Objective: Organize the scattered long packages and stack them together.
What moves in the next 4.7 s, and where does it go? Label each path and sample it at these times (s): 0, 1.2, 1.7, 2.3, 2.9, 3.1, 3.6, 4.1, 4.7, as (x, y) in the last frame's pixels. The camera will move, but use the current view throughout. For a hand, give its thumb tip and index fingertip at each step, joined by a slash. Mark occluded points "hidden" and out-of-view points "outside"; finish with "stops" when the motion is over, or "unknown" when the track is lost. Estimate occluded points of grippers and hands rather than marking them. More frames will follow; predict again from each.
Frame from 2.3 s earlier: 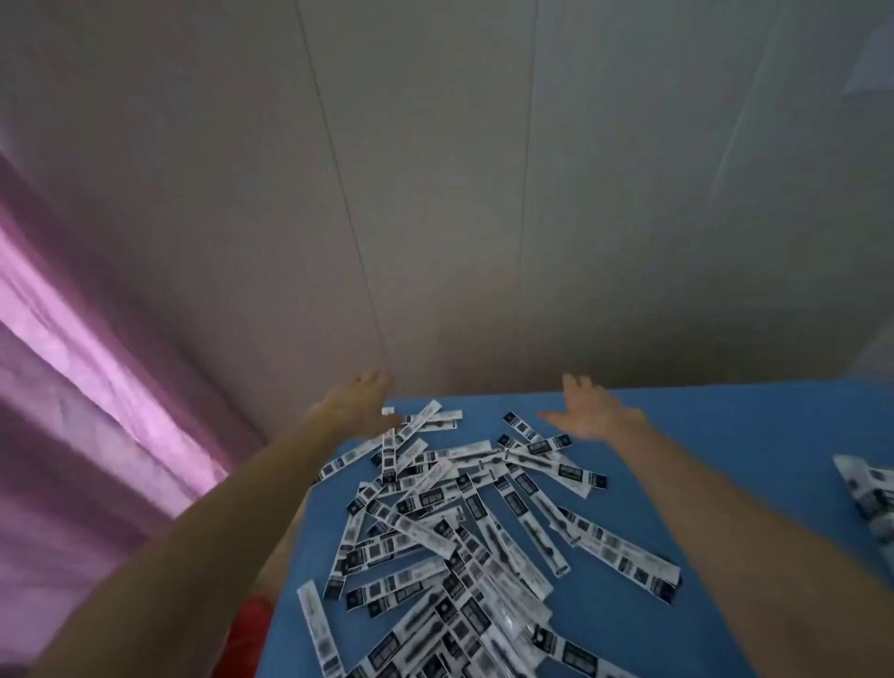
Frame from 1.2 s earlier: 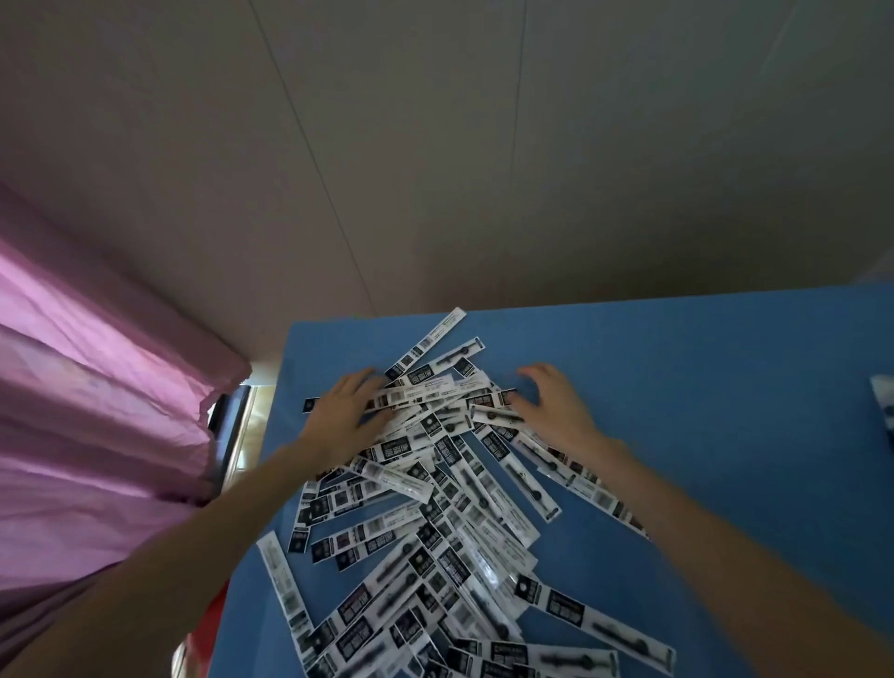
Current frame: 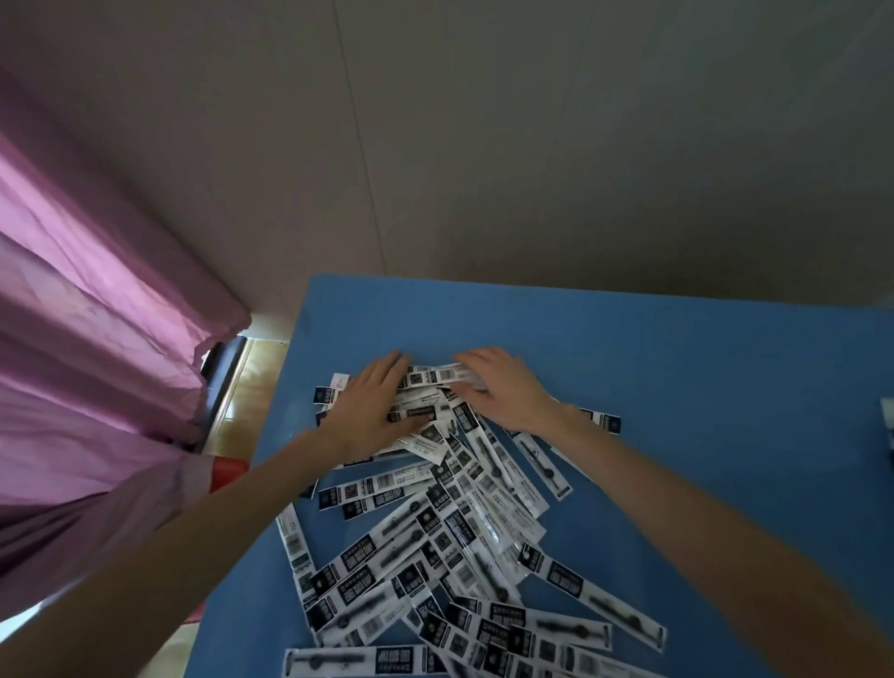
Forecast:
pile of long black-and-white packages: (440, 510) (453, 531) (452, 521) (445, 513) (435, 516) (437, 518) (439, 525) (449, 528) (443, 532)
single long black-and-white package: hidden hidden hidden (360, 419) (341, 427) (330, 412) (358, 415) (427, 437) (401, 470)
left hand: (424, 415)/(405, 353) (411, 442)/(366, 389) (415, 449)/(374, 380) (398, 437)/(360, 374) (352, 452)/(340, 415) (317, 443)/(324, 411) (326, 421)/(343, 405) (393, 471)/(393, 429) (401, 528)/(400, 485)
right hand: (453, 384)/(455, 356) (520, 450)/(568, 415) (496, 382)/(536, 348) (443, 374)/(467, 326) (431, 446)/(461, 363) (440, 441)/(459, 363) (454, 443)/(466, 367) (503, 517)/(526, 450) (515, 523)/(525, 475)

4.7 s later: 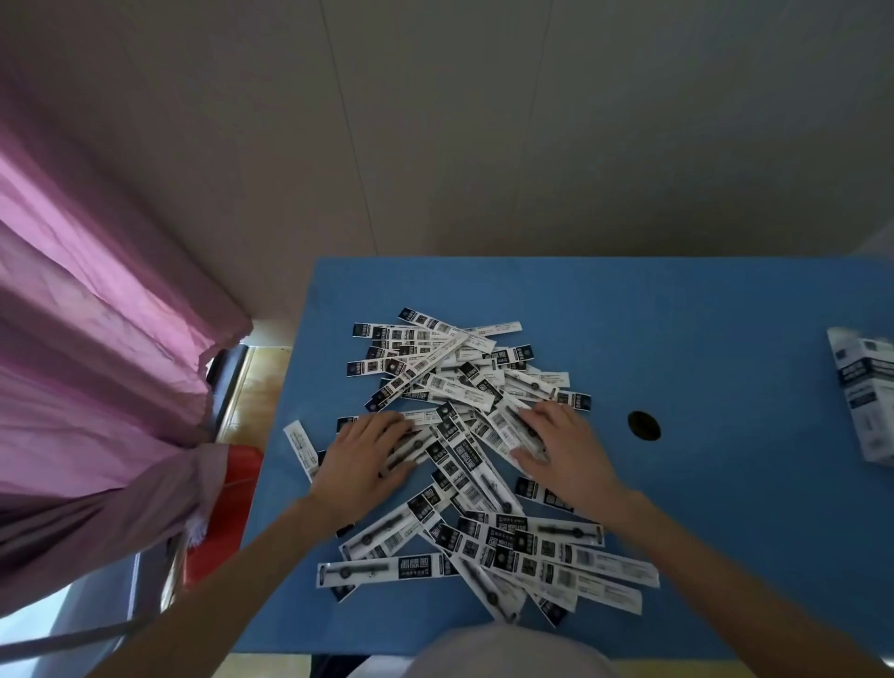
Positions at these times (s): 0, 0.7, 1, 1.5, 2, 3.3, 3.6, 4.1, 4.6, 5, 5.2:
pile of long black-and-white packages: (450, 450) (460, 446) (457, 445) (456, 443) (456, 443) (457, 451) (455, 451) (454, 441) stops
left hand: (413, 457)/(409, 425) (389, 459)/(387, 429) (390, 447)/(400, 429) (384, 456)/(389, 434) (393, 459)/(402, 432) (435, 508)/(421, 446) (396, 573)/(385, 492) (414, 536)/(411, 483) (419, 528)/(413, 493) (395, 531)/(377, 498) (395, 520)/(378, 498)
right hand: (512, 448)/(519, 410) (526, 458)/(536, 412) (540, 440)/(532, 413) (551, 466)/(562, 438) (538, 449)/(528, 434) (503, 483)/(516, 444) (532, 584)/(544, 512) (522, 530)/(528, 488) (495, 577)/(524, 498) (499, 564)/(514, 494) (515, 562)/(521, 501)

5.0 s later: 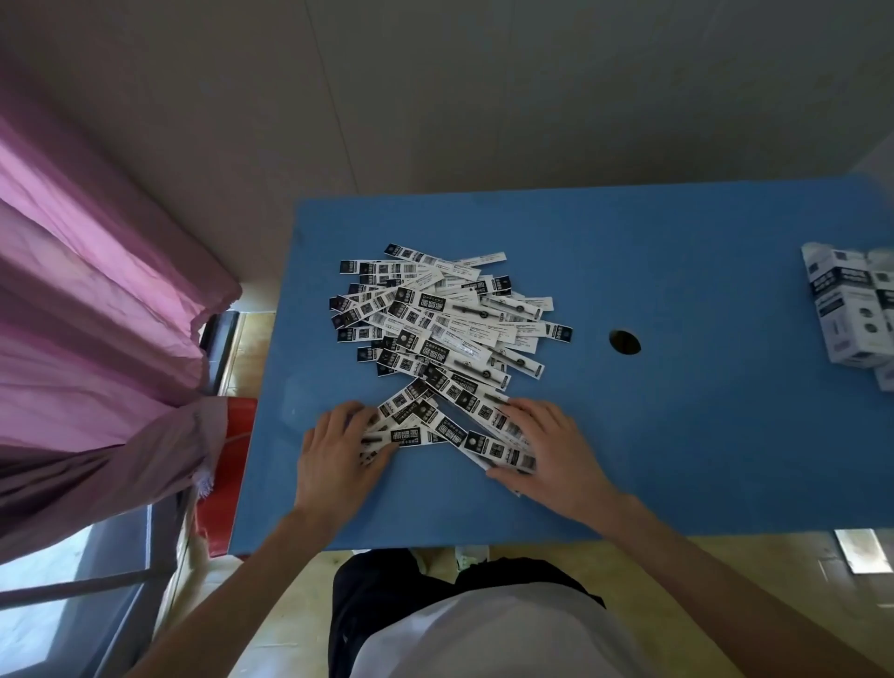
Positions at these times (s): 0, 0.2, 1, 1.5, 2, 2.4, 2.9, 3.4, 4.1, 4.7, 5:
pile of long black-and-white packages: (443, 352) (445, 356) (442, 352) (443, 344) stops
left hand: (390, 442)/(372, 418) (389, 434)/(373, 418) (391, 460)/(375, 406) (379, 417)/(390, 376) (417, 433)/(373, 370) (401, 441)/(351, 373) (475, 411)/(395, 340) (448, 404)/(378, 355) (398, 306)/(338, 295) (428, 291)/(370, 282) (376, 263)/(324, 267)
right hand: (488, 464)/(501, 406) (503, 462)/(507, 412) (523, 459)/(529, 399) (511, 419)/(499, 389) (482, 446)/(521, 383) (508, 427)/(555, 368) (502, 407)/(553, 356) (514, 362)/(575, 333) (489, 315)/(547, 301) (452, 283)/(510, 266) (472, 257)/(525, 236)

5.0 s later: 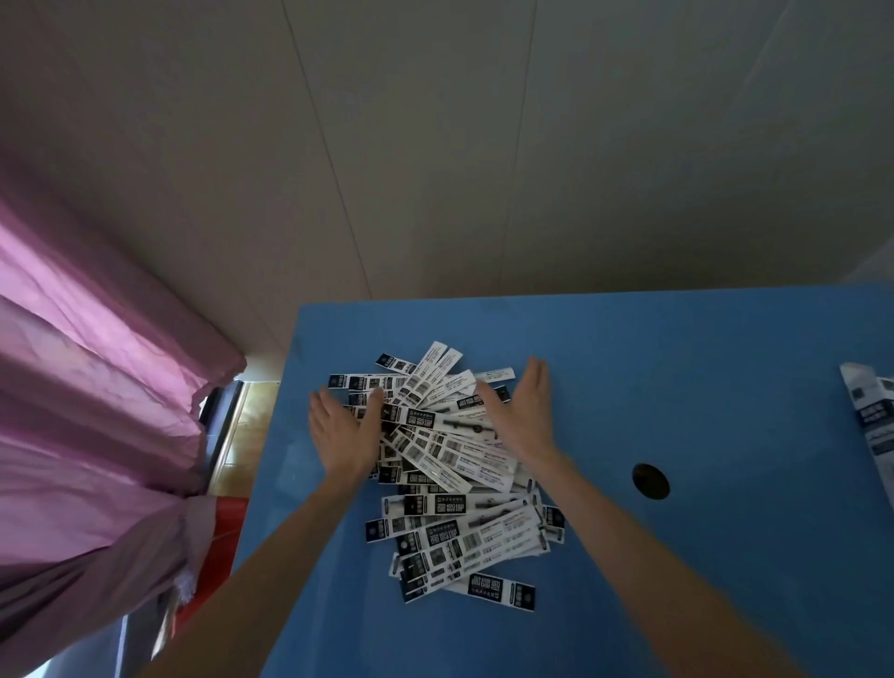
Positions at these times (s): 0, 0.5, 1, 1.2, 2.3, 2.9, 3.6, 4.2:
pile of long black-and-white packages: (447, 472) (448, 469) (453, 478) (451, 481) (445, 498) (453, 509) (450, 490) (435, 489)
left hand: (376, 389)/(321, 387) (412, 407)/(388, 375) (423, 408)/(391, 363) (424, 416)/(392, 370) (452, 555)/(445, 430) (448, 571)/(467, 440) (447, 530)/(455, 449) (457, 535)/(459, 444)
right hand: (480, 382)/(536, 355) (442, 404)/(483, 353) (449, 399)/(455, 358) (451, 438)/(460, 375) (469, 558)/(470, 430) (482, 602)/(470, 457) (483, 525)/(472, 445) (471, 483)/(523, 445)

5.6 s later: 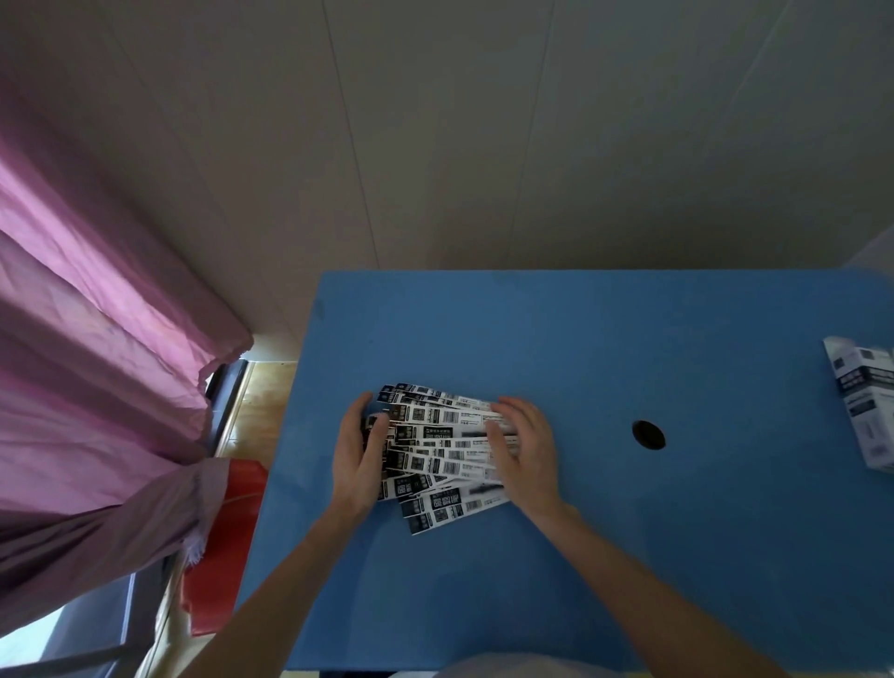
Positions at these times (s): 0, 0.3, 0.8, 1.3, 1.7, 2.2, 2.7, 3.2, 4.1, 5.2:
pile of long black-and-white packages: (440, 450) (447, 461) (448, 457) (453, 454) (454, 456) (453, 460) (447, 474) (461, 448) (469, 443) (452, 419)
left hand: (385, 413)/(375, 395) (395, 416)/(377, 393) (436, 494)/(376, 424) (424, 428)/(364, 397) (418, 424)/(382, 397) (435, 507)/(436, 384) (448, 538)/(458, 409) (448, 482)/(451, 420) (455, 475)/(455, 421) (430, 447)/(390, 354)
right hand: (492, 420)/(492, 407) (493, 410)/(490, 400) (468, 394)/(474, 376) (462, 398)/(472, 376) (462, 407)/(468, 384) (481, 489)/(472, 387) (487, 518)/(469, 417) (494, 481)/(508, 398) (486, 482)/(500, 384) (488, 448)/(489, 402)

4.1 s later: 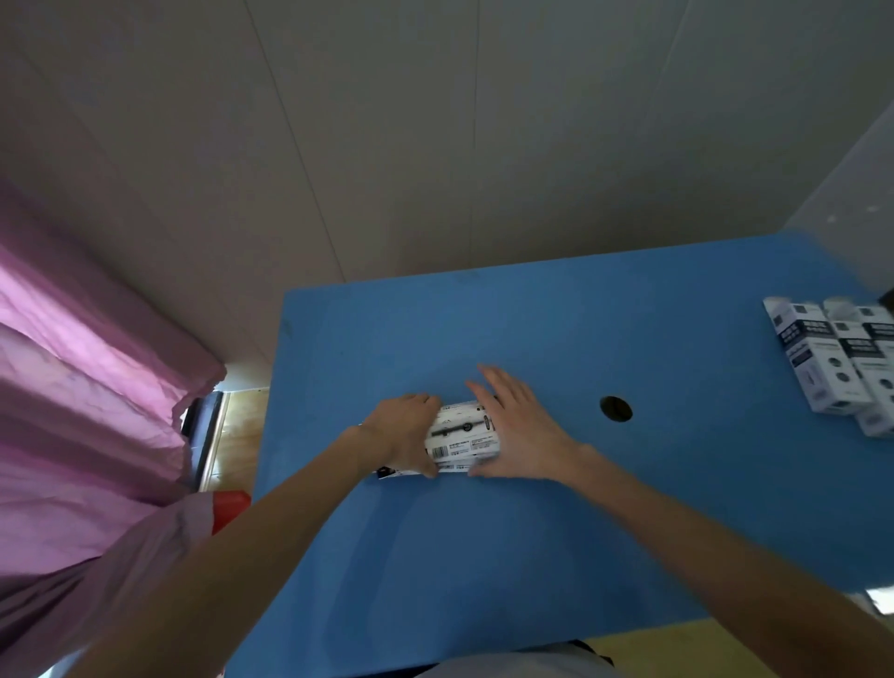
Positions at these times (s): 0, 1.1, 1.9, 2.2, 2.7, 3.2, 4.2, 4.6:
pile of long black-and-white packages: (447, 438) (429, 417) (428, 418) (429, 419) (423, 418) (430, 415) (437, 417) (424, 406)
left hand: (437, 471)/(432, 419) (409, 447)/(361, 362) (428, 473)/(362, 391) (428, 459)/(360, 388) (411, 432)/(332, 396) (402, 417)/(351, 399) (427, 466)/(422, 374) (403, 433)/(394, 392)
right hand: (468, 473)/(470, 377) (466, 440)/(463, 397) (466, 447)/(446, 370) (464, 453)/(445, 378) (459, 451)/(447, 377) (459, 450)/(448, 372) (461, 450)/(447, 377) (447, 437)/(439, 370)

